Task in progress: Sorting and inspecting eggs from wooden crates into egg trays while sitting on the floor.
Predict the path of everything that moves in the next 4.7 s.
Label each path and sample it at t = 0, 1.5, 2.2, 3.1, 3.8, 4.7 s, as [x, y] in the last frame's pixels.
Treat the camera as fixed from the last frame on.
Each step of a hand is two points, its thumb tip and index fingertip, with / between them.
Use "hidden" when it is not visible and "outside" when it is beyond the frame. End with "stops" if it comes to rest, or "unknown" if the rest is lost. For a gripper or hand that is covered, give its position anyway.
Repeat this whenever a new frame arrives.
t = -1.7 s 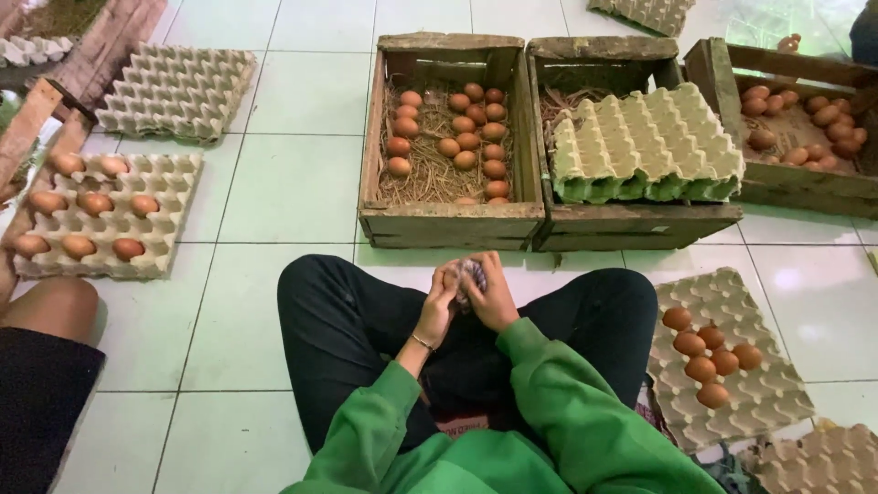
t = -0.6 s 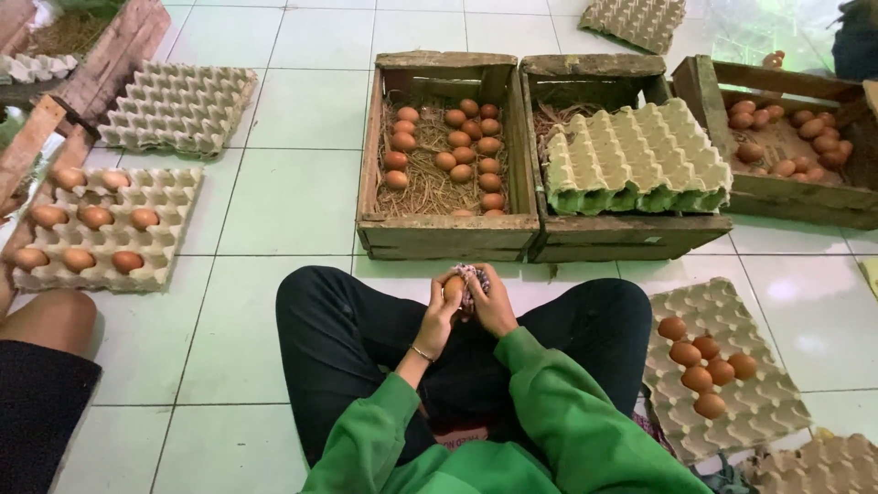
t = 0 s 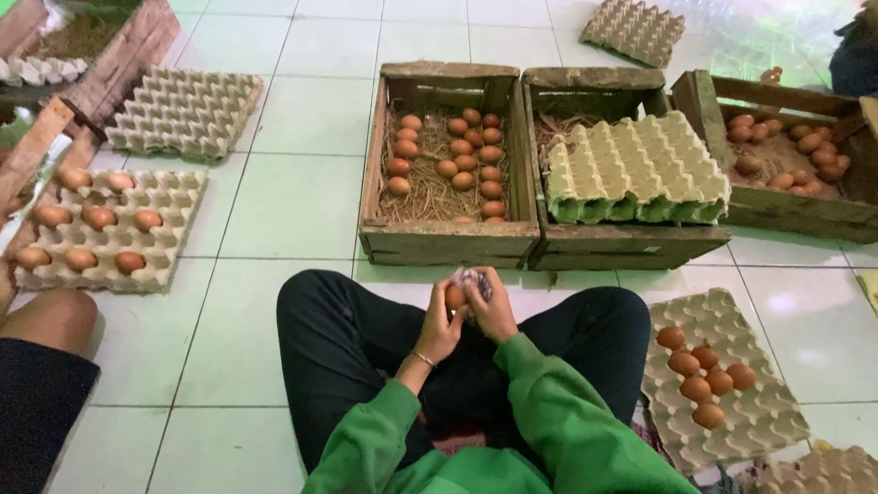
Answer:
brown egg: [454, 296] [449, 293] [443, 280] [444, 287] [451, 296] [451, 291]
left hand: [466, 305]/[459, 279] [455, 292]/[456, 279] [447, 282]/[444, 272] [447, 285]/[445, 274] [455, 296]/[457, 284] [458, 292]/[458, 279]

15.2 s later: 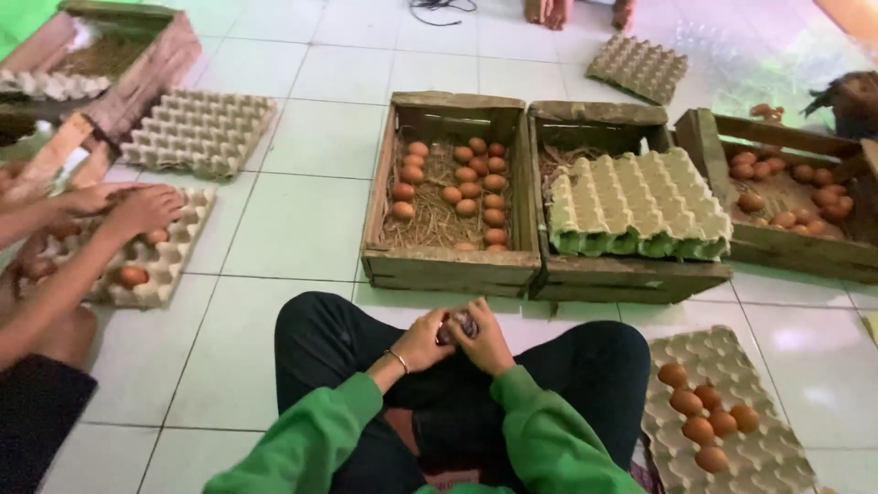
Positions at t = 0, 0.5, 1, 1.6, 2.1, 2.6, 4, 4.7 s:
purple and white patterned cloth: [462, 324] [469, 310] [464, 316] [462, 307] [465, 305] [475, 310] [465, 313] [474, 308]
left hand: [451, 346]/[449, 320] [462, 342]/[457, 311] [457, 337]/[455, 307] [449, 307]/[457, 295] [457, 327]/[457, 299] [467, 331]/[464, 303] [462, 336]/[460, 310] [469, 335]/[459, 308]
right hand: [448, 323]/[456, 317] [459, 309]/[465, 306] [455, 309]/[461, 307] [454, 306]/[461, 297] [454, 309]/[461, 304] [463, 306]/[469, 301] [454, 318]/[461, 301] [461, 315]/[465, 301]

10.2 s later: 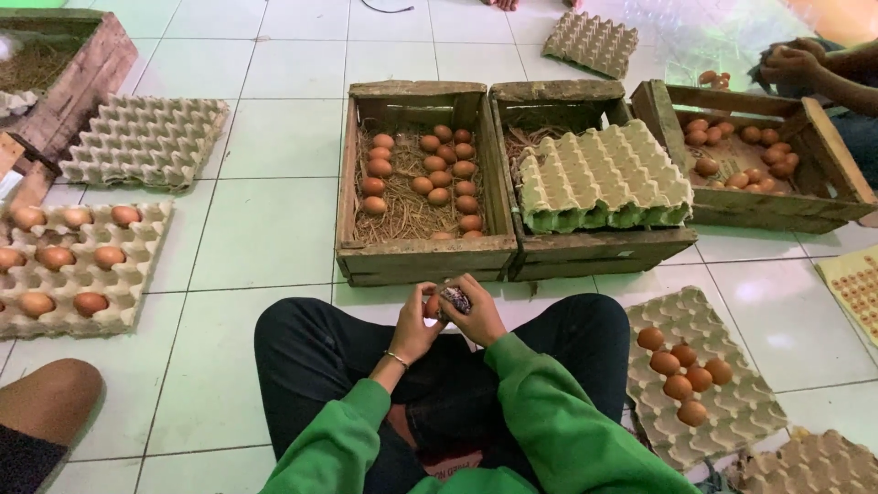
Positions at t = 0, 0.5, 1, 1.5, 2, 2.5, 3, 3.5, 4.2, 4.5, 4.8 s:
right hand: [441, 303]/[442, 290] [442, 298]/[445, 286] [450, 286]/[448, 290] [447, 290]/[449, 291] [440, 290]/[442, 286] [449, 287]/[452, 284] [449, 292]/[441, 286] [459, 288]/[457, 275] [434, 297]/[441, 284] [438, 296]/[446, 283] [445, 290]/[450, 282]

